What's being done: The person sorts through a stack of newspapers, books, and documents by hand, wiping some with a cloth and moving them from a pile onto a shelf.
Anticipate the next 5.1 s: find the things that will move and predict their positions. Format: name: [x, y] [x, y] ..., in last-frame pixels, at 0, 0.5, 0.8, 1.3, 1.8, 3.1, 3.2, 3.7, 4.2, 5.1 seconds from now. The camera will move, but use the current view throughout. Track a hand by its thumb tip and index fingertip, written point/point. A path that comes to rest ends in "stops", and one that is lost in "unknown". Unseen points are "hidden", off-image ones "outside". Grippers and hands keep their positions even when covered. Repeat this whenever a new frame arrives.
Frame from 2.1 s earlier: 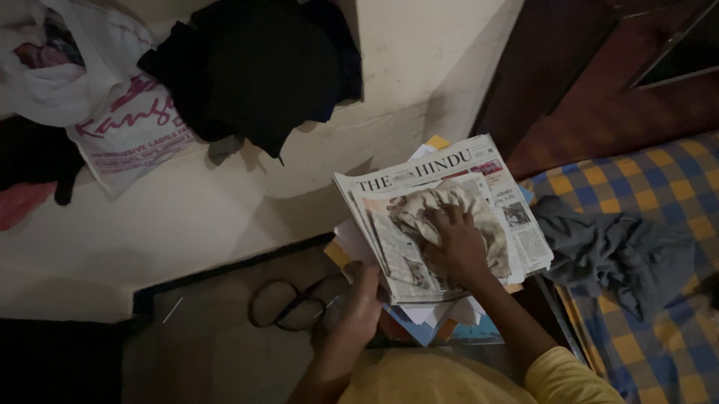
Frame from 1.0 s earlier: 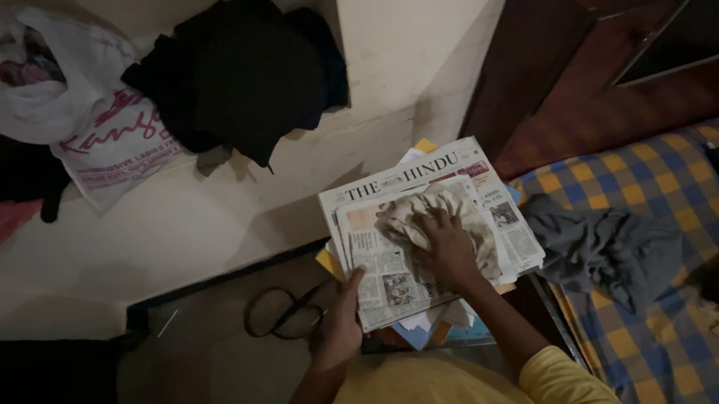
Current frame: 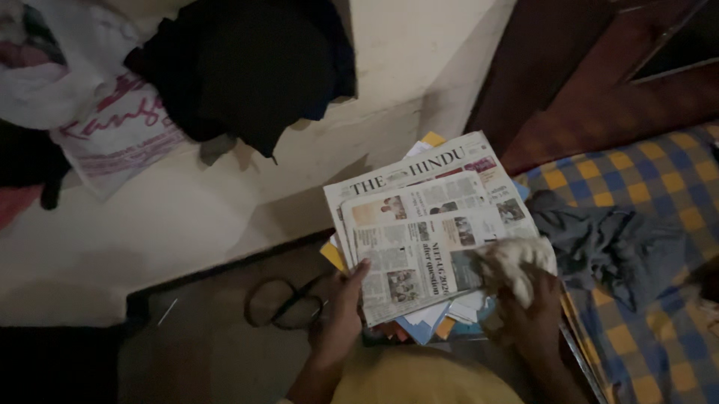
crumpled off-white cloth: [517, 267] [488, 310] [491, 318] [492, 312] [492, 319] [485, 341] stops
left hand: [366, 263]/[370, 264] [364, 265]/[367, 264] [359, 263]/[362, 262] [363, 263]/[364, 261] [362, 265]/[360, 270] [362, 264]/[358, 268] [363, 263]/[358, 268] [368, 264]/[364, 275] [372, 260]/[367, 266] [380, 282]/[386, 284]
right hand: [504, 293]/[524, 263] [479, 300]/[486, 302] [468, 310]/[474, 310] [461, 321]/[466, 297] [455, 320]/[461, 299] [405, 276]/[405, 240] [405, 274]/[406, 240] [414, 247]/[392, 220] [412, 245]/[384, 208] [412, 242]/[386, 211]

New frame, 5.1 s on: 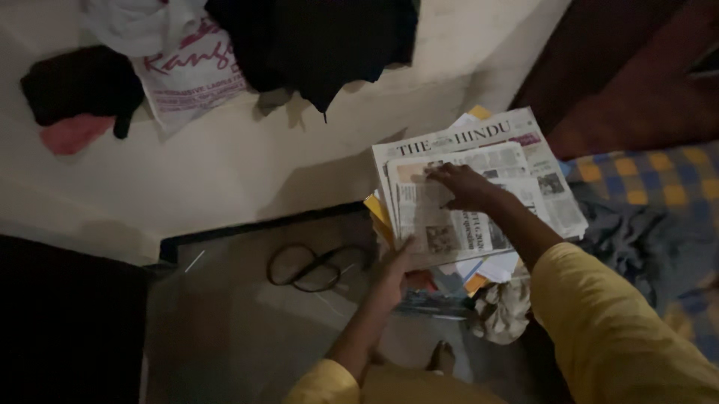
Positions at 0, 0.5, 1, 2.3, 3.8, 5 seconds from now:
stack of The Hindu newspapers: [476, 189] [478, 189] [479, 191] [463, 188] [457, 181] [439, 197]
left hand: [414, 239]/[417, 245] [415, 239]/[415, 229] [417, 238]/[396, 233] [411, 243]/[400, 244] [415, 250]/[411, 243] [404, 237]/[406, 239]
right hand: [447, 209]/[426, 175] [448, 210]/[427, 175] [496, 178]/[512, 154] [548, 174]/[552, 157] [552, 166]/[547, 158] [511, 167]/[530, 176]

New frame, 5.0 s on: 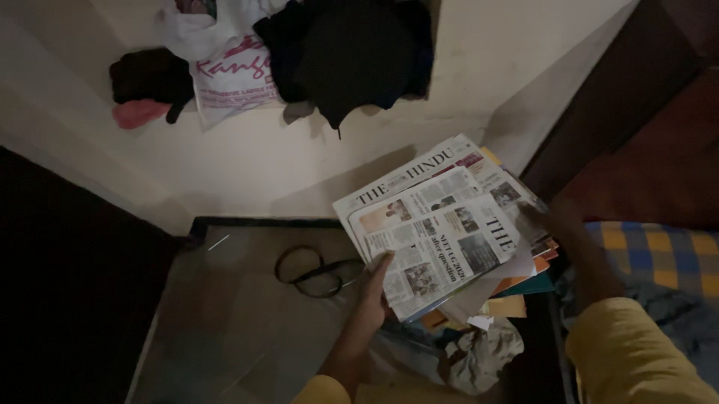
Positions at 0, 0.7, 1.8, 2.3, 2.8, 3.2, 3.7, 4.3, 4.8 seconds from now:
stack of The Hindu newspapers: [436, 224] [434, 221] [378, 182] [288, 114] outside outside outside outside outside
left hand: [391, 257]/[397, 259] [389, 247]/[388, 242] [226, 265]/[277, 203] [203, 177]/[224, 131] outside outside outside outside outside
right hand: [517, 206]/[539, 219] [535, 212]/[550, 224] [509, 192]/[504, 188] [459, 104]/[456, 107] outside outside outside outside outside

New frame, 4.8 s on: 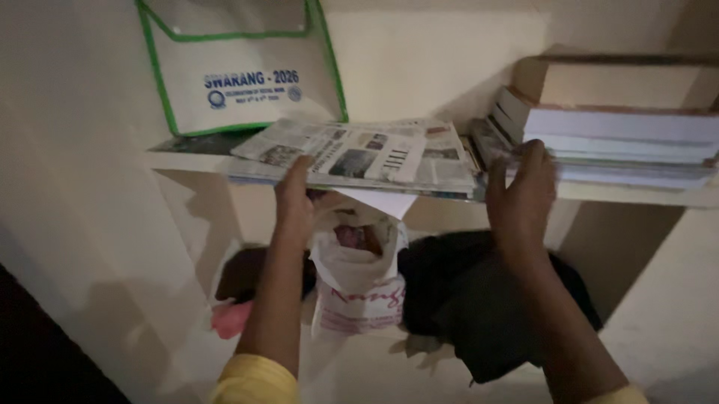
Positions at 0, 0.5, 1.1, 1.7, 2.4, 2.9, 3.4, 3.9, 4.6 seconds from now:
left hand: [306, 157]/[311, 154] [309, 172]/[319, 161] [307, 173]/[297, 167] [299, 178]/[227, 164] [296, 199]/[245, 190] [522, 343]/[506, 326] outside outside outside
right hand: [497, 160]/[517, 153] [394, 185]/[396, 166] [398, 194]/[404, 165] [397, 196]/[406, 169] [490, 267]/[506, 239] [666, 403]/[671, 372] outside outside outside

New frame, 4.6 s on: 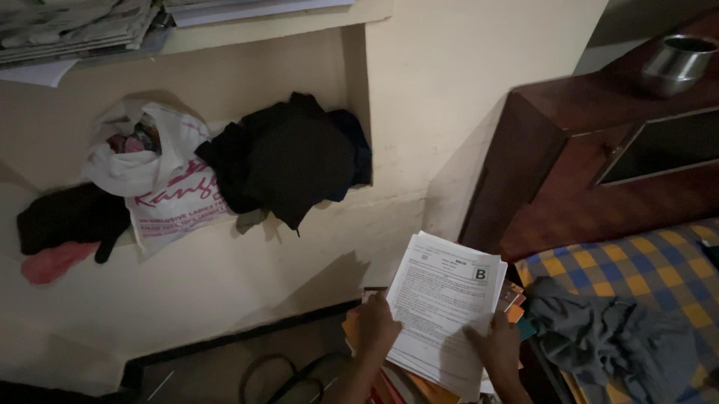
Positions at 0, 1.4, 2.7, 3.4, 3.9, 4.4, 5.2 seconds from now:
sheaf of white printed papers: [443, 313] [448, 303] [443, 302] [443, 302] [442, 300] [428, 303] [388, 261]
left hand: [399, 324]/[382, 300] [405, 320]/[378, 287] [401, 321]/[377, 288] [400, 321]/[381, 289] [395, 319]/[382, 293] [396, 325]/[381, 293] [341, 303]/[345, 293]
right hand: [467, 330]/[488, 321] [469, 332]/[491, 323] [463, 341]/[488, 338] [467, 296]/[490, 277] [479, 254]/[491, 242] [450, 307]/[454, 268] [431, 279]/[434, 248]

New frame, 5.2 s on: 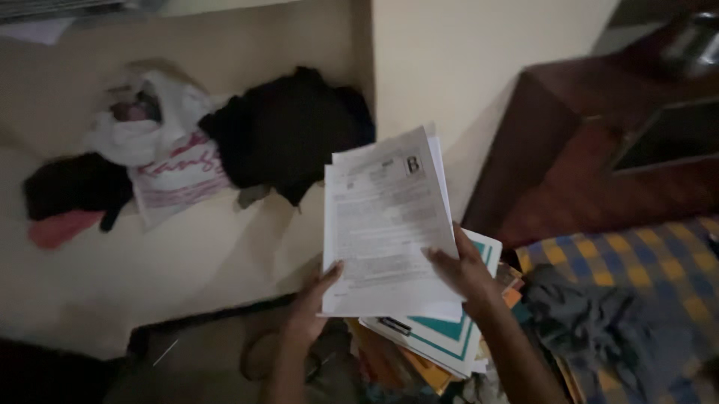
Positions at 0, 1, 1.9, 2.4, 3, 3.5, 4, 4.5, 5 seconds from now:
sheaf of white printed papers: [389, 228] outside outside outside outside hidden hidden hidden hidden
teal notebook with parrot cover: [444, 314] [444, 314] [444, 314] [444, 314] [444, 314] [444, 314] [444, 314] [441, 268] [442, 268]
left hand: [340, 266]/[345, 258] outside outside outside outside [263, 158]/[263, 139] [419, 288]/[401, 255] [413, 299]/[390, 254] [413, 298]/[394, 254]
right hand: [429, 248]/[436, 219] outside outside outside outside [273, 177]/[272, 163] [432, 287]/[441, 260] [454, 315]/[479, 319] [459, 314]/[461, 309]

